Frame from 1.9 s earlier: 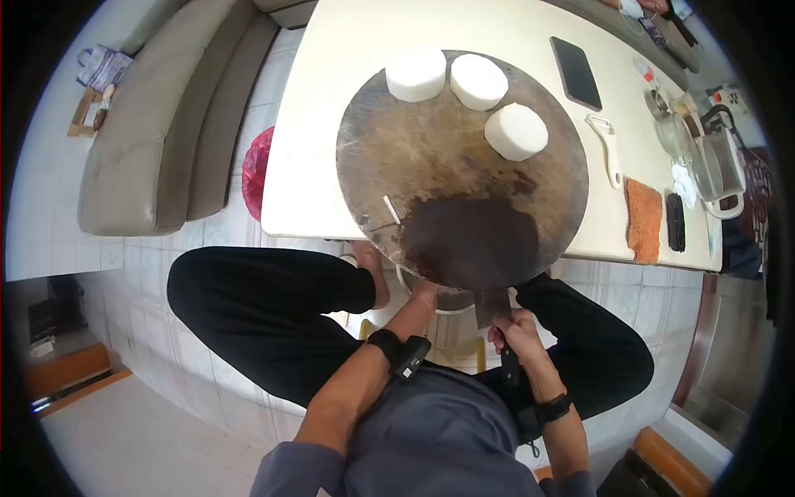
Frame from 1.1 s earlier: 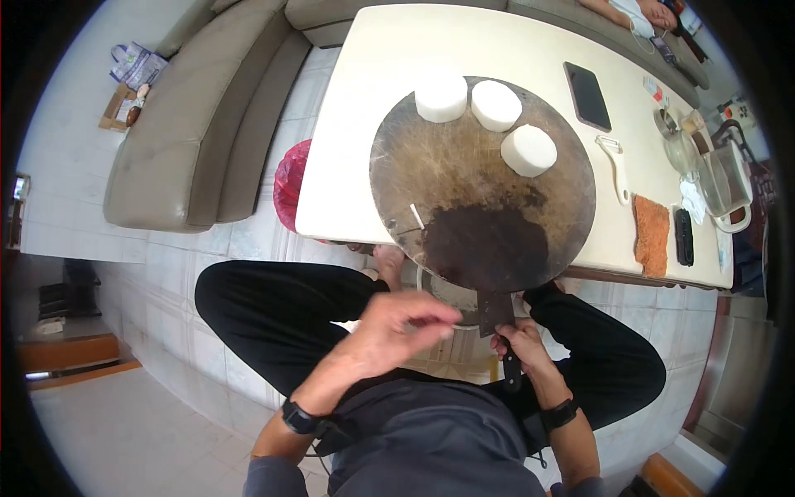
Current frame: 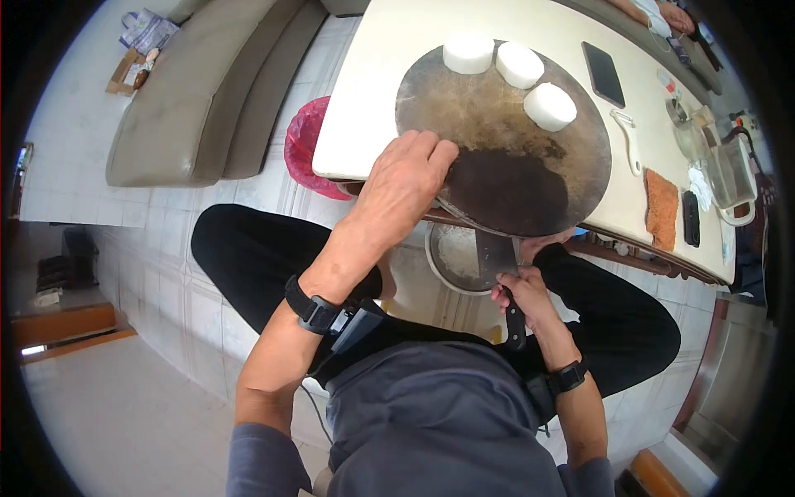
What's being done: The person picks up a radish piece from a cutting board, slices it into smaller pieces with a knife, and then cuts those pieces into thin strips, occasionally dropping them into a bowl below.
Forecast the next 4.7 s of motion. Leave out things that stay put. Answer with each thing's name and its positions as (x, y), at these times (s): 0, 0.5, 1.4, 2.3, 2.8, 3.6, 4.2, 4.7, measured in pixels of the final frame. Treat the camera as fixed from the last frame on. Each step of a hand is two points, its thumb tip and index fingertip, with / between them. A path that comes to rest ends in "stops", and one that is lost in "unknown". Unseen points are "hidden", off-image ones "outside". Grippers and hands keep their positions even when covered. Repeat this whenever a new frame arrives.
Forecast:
cleaver with black handle: (499, 265) (488, 262) (474, 266) (460, 261) (449, 254) (445, 271) (468, 265) (468, 268)
round metal bowl: (465, 256) (465, 256) (465, 256) (460, 248) (420, 242) (457, 259) stops
left hand: (430, 174)/(445, 159) (455, 258)/(459, 250) (421, 262)/(423, 260) (437, 258)/(437, 254) (400, 252)/(393, 245) (309, 201)/(305, 188) (473, 86)/(463, 38) (461, 71)/(462, 16)
right hand: (499, 275)/(496, 285) (491, 277)/(488, 284) (479, 284)/(480, 292) (468, 277)/(469, 283) (457, 273)/(456, 281) (452, 278)/(443, 286) (465, 274)/(457, 274) (470, 281)/(459, 281)

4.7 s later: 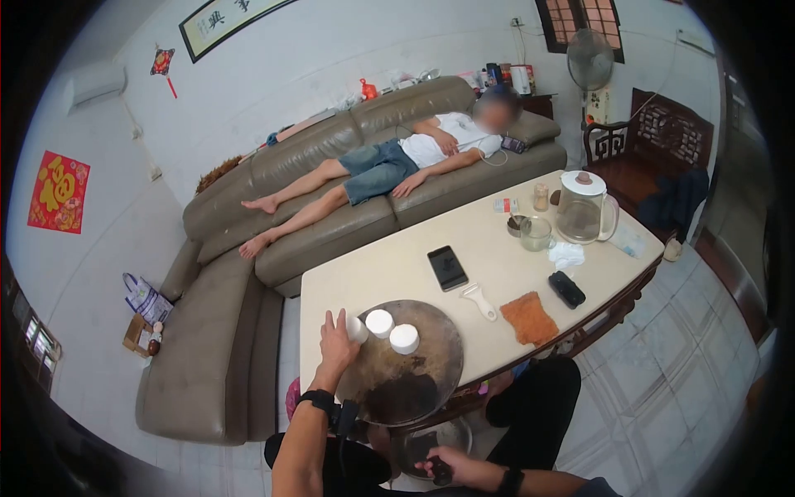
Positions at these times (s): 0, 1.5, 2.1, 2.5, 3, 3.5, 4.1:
cleaver with black handle: (424, 449) (399, 388) (388, 378) (388, 376) (387, 380) (377, 371) (368, 364)
peeled white radish round: (355, 329) (364, 384) (378, 380) stops
left hand: (355, 344)/(340, 310) (361, 389)/(342, 373) (386, 398)/(375, 375) stops
right hand: (427, 456)/(423, 459) (424, 426)/(418, 415) (417, 410)/(408, 385) (415, 413)/(408, 383) (421, 416)/(424, 405) (410, 407)/(410, 392) (395, 395)/(397, 385)

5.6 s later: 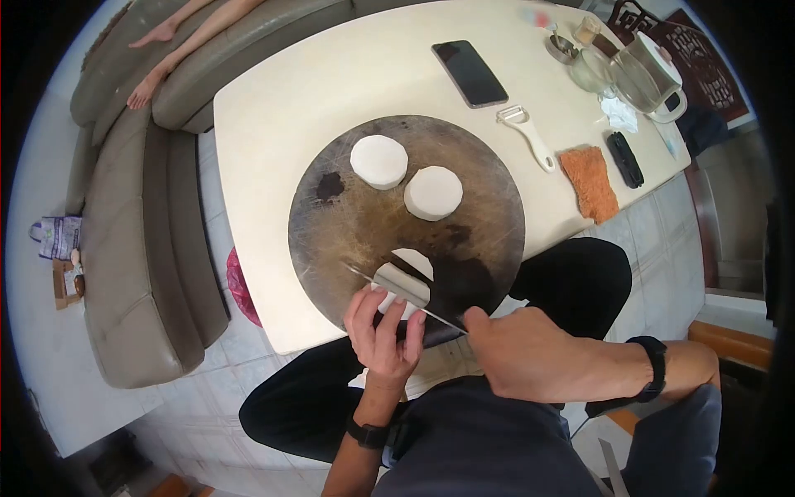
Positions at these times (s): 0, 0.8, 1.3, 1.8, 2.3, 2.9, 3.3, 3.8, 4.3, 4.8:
cleaver with black handle: (405, 298) (390, 281) (391, 280) (381, 273) (418, 304) (414, 305) (378, 283) (401, 264) (510, 212) (458, 259)
peeled white radish round: (401, 287) (404, 290) (403, 289) (401, 286) (401, 286) (405, 283) (403, 283) (398, 307) (381, 308) (363, 314)
left hand: (418, 310)/(401, 299) (418, 311)/(404, 302) (418, 311)/(406, 302) (411, 312)/(404, 303) (408, 314)/(401, 311) (414, 315)/(405, 312) (415, 315)/(404, 312) (423, 312)/(385, 305) (397, 315)/(363, 290) (372, 316)/(349, 294)
right hand: (493, 366)/(488, 336) (451, 334)/(455, 320) (444, 328)/(450, 316) (436, 322)/(444, 310) (485, 355)/(492, 345) (488, 366)/(489, 350) (435, 331)/(443, 317) (452, 313)/(461, 306) (526, 284)/(521, 283) (501, 317)/(509, 314)

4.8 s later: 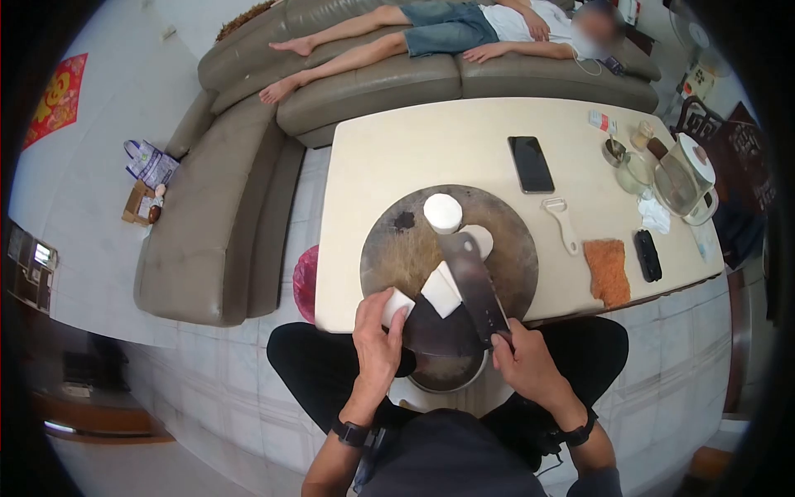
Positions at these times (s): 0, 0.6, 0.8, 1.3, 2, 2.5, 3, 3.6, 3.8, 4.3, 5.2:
cleaver with black handle: (473, 287) (442, 318) (443, 314) (445, 331) (407, 312) (409, 306) (400, 297) (412, 318) (417, 321) (401, 317) (480, 237)
peeled white radish round: (396, 308) (394, 309) (410, 321) (422, 321) (420, 323) (418, 322) (415, 322) (414, 326) (416, 325) (415, 319) (414, 309)
left hand: (402, 312)/(392, 290) (388, 314)/(389, 299) (385, 309)/(398, 301) (414, 336)/(409, 323) (417, 342)/(417, 332) (417, 343)/(420, 331) (416, 344)/(418, 332) (413, 343)/(405, 330) (414, 342)/(406, 330) unknown
right hand: (492, 339)/(500, 341) (467, 364)/(477, 366) (470, 365)/(477, 368) (472, 376)/(482, 373) (451, 368)/(457, 359) (443, 357)/(446, 346) (430, 345)/(436, 339) (444, 362)/(456, 363) (448, 370)/(457, 368) (435, 358)/(440, 354) (498, 280)/(491, 289)

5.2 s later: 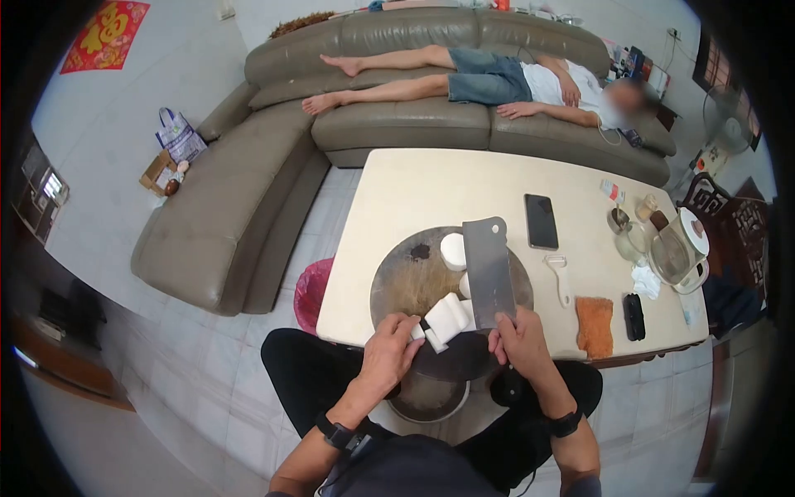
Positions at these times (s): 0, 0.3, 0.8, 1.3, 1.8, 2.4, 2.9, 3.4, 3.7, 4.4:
cleaver with black handle: (489, 276) (509, 267) (506, 271) (507, 277) (499, 279) (451, 353) (443, 361) (422, 348) (419, 337) (427, 352)
peeled white radish round: (416, 332) (412, 304) stops
white radish slab: (442, 323) (442, 323) (442, 323) (442, 320) (438, 337) (417, 346) (416, 348) (414, 348) stops
left hand: (420, 341)/(418, 318) (425, 322)/(420, 300) (416, 341)/(413, 320) (444, 336)/(445, 294) (430, 340)/(423, 325) (410, 362)/(400, 344) (415, 367)/(413, 346) (416, 369)/(417, 348) (414, 373)/(409, 350) (412, 371)/(409, 352)
right hand: (499, 315)/(491, 322) (511, 308)/(503, 316) (509, 313)/(501, 320) (509, 319)/(504, 327) (503, 325)/(502, 334) (481, 397)/(484, 386) (488, 404)/(490, 397) (466, 388)/(467, 379) (460, 378)/(461, 373) (468, 398)/(469, 391)

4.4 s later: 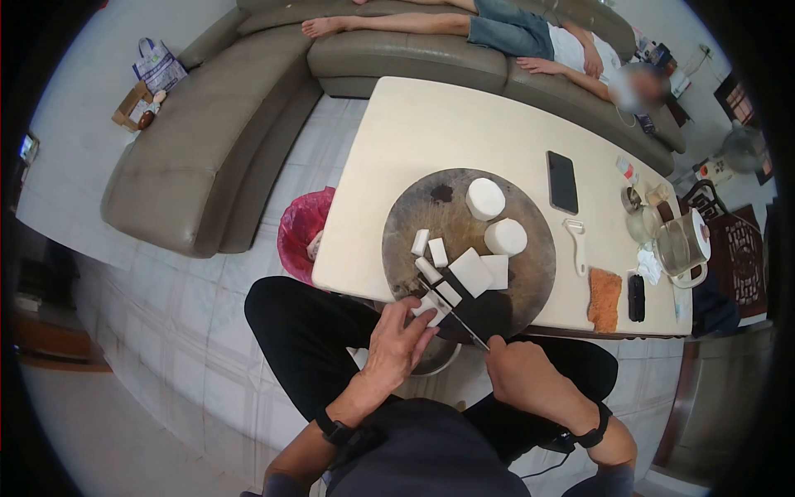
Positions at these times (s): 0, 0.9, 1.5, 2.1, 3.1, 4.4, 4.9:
cleaver with black handle: (453, 313) (427, 298) (414, 276) (528, 228) (520, 258) (442, 274) (446, 320)
peeled white radish round: (430, 248) (430, 248) (430, 248) (439, 232) (443, 215) stops
white radish slab: (430, 309) (428, 305) (430, 306) (436, 268) (424, 246) stops
white radish slab: (471, 272) (471, 272) (471, 272) (471, 272) (441, 300) (437, 308) (437, 307)
left hand: (432, 332)/(432, 312) (429, 326)/(424, 310) (429, 327)/(425, 312) (453, 282)/(460, 246) (441, 299)/(430, 295) (439, 334)/(444, 311) (433, 335)/(438, 315)
right hand: (496, 367)/(499, 360) (460, 343)/(476, 347) (449, 324)/(455, 318) (535, 273)/(525, 285) (534, 312)/(534, 320) (474, 321)/(486, 321) (493, 369)/(497, 361)

